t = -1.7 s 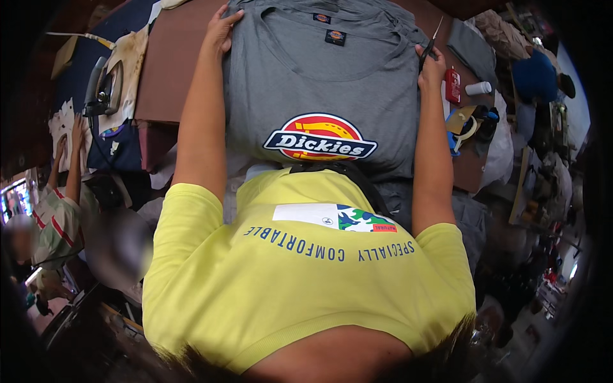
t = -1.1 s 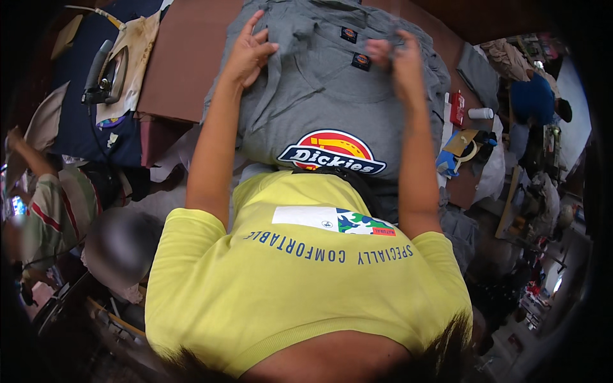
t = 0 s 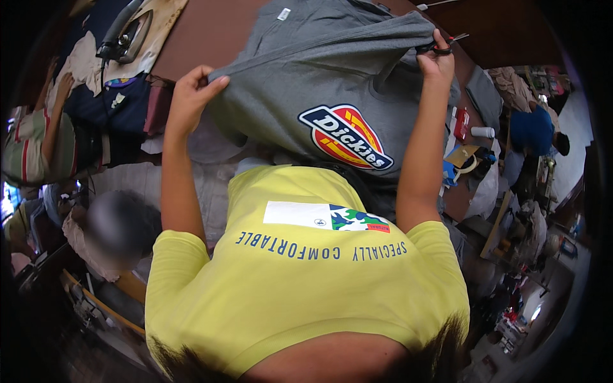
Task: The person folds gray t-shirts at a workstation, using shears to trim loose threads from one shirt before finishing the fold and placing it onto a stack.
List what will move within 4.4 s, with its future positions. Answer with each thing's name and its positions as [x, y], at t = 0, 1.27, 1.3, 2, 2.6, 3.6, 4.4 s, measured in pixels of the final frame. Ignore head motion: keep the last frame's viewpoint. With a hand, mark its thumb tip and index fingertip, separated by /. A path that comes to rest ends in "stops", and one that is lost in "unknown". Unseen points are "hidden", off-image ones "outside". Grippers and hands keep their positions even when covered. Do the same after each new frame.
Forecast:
gray t-shirt with Dickies logo: [330, 103] [350, 116] [348, 115] [356, 118] [353, 111] [362, 117] [355, 111]
black and red shears: [444, 45] [473, 217] [467, 215] [460, 209] [452, 203] stops
left hand: [225, 82]/[219, 83] [254, 119]/[262, 99] [254, 119]/[263, 99] [323, 119]/[325, 105] [313, 27]/[334, 32] outside [222, 87]/[220, 89]
right hand: [433, 30]/[439, 33] [472, 208]/[477, 207] [466, 210]/[470, 211] [471, 172]/[469, 170] [441, 94]/[438, 91] [500, 129]/[480, 112] [430, 183]/[424, 179]

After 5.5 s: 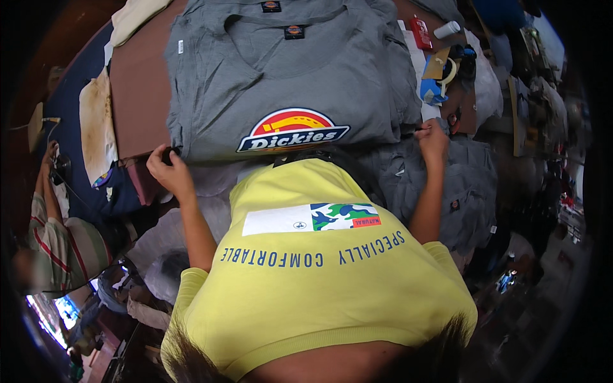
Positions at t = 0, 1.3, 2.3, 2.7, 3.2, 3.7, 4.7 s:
gray t-shirt with Dickies logo: [290, 94] [289, 93] [290, 90] [292, 90] [290, 82] [286, 82] [287, 76]
left hand: [169, 154]/[163, 147] [228, 6]/[214, 7] [215, 5]/[202, 14] [220, 3]/[206, 7] [210, 3]/[198, 11] [373, 119]/[378, 80] [218, 3]/[213, 2]
right hand: [419, 132]/[425, 128] [345, 18]/[354, 1] [345, 0]/outside [348, 4]/[354, 2] outside outside outside

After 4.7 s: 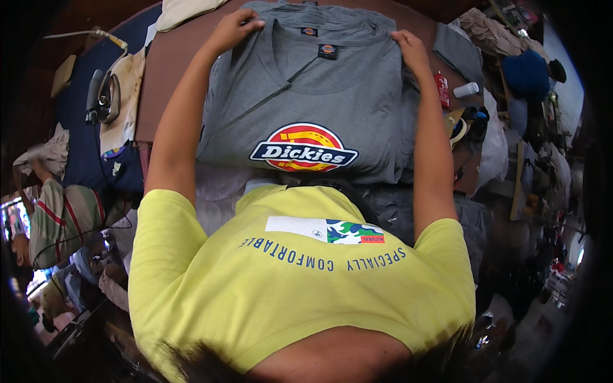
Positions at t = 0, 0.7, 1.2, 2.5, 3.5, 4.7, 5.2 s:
gray t-shirt with Dickies logo: [308, 107] [312, 107] [307, 110] [313, 82] [314, 93] [309, 97] [309, 98]
left hand: [263, 23]/[259, 20] [259, 23]/[248, 23] [274, 118]/[277, 95] outside [250, 10]/[237, 7] [260, 17]/[248, 11] [268, 10]/[248, 16]
right hand: [394, 33]/[392, 34] [383, 40]/[390, 42] [315, 131]/[318, 104] [421, 8]/[423, 11] [384, 22]/[389, 21] [270, 135]/[264, 109] [271, 136]/[265, 111]

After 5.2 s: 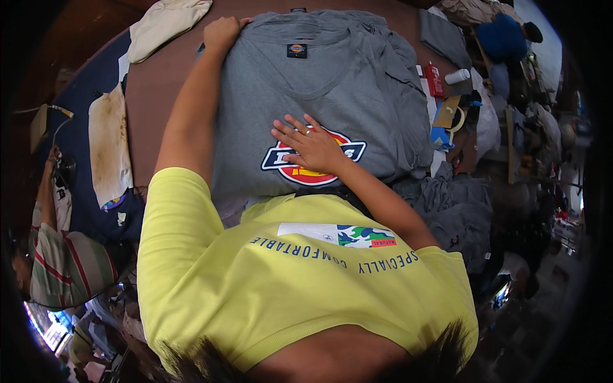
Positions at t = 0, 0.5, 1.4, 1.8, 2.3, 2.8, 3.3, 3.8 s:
gray t-shirt with Dickies logo: [308, 107] [309, 109] [302, 110] [309, 109] [309, 111] [315, 132] stops
left hand: [253, 20]/[231, 28] [327, 109]/[324, 96] [357, 158]/[362, 127] [243, 33]/[230, 23] [202, 108]/[185, 105] [200, 203]/[194, 205] [201, 203]/[196, 196] [277, 144]/[265, 120]
right hand: [285, 158]/[274, 132] [354, 39]/[365, 26] [350, 21]/[354, 20] [411, 101]/[412, 99] [409, 170]/[416, 172] [416, 178]/[422, 182] [416, 174]/[420, 170] [356, 137]/[358, 116]

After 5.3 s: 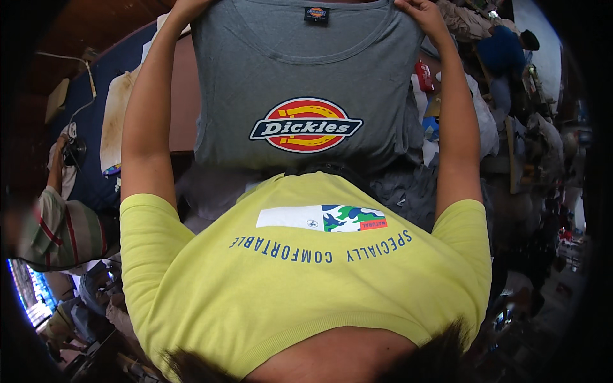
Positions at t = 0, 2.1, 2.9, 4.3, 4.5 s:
gray t-shirt with Dickies logo: [306, 88] [305, 97] [307, 93] hidden outside
left hand: outside [242, 25]/[234, 26] [240, 32]/[229, 35] unknown
right hand: [396, 0]/[397, 5] [354, 27]/[361, 27] [364, 42]/[378, 42] unknown

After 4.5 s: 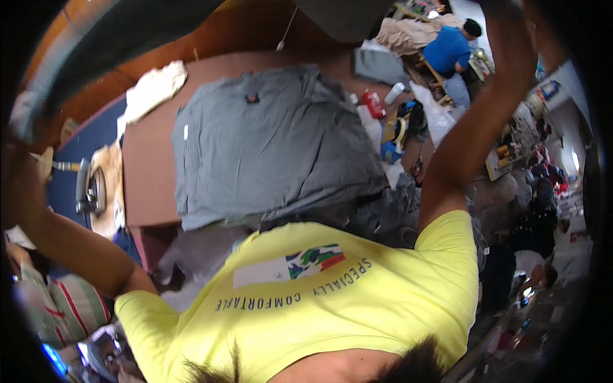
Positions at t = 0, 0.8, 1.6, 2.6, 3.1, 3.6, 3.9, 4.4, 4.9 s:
gray t-shirt with Dickies logo: [144, 29] [260, 178] [273, 222] [207, 111] [149, 140] [160, 103] [164, 93] stops
inside-out gray t-shirt: [273, 148] [273, 148] [273, 148] [273, 148] [273, 148] [273, 148] [273, 148] [256, 148] [259, 149]
left hand: [43, 138]/[47, 117] [206, 256]/[196, 230] [160, 356]/[151, 355] [127, 131]/[113, 103] [73, 94]/[75, 80] [60, 62]/[64, 54] [117, 120]/[114, 111] [201, 202]/[192, 188] [165, 189]/[162, 189]
right hand: [513, 20]/[498, 10] [359, 220]/[356, 214] [518, 239]/[522, 234] [387, 102]/[386, 74] [289, 53]/[276, 32] outside [263, 77]/[261, 69] [368, 169]/[374, 160] [410, 148]/[407, 146]

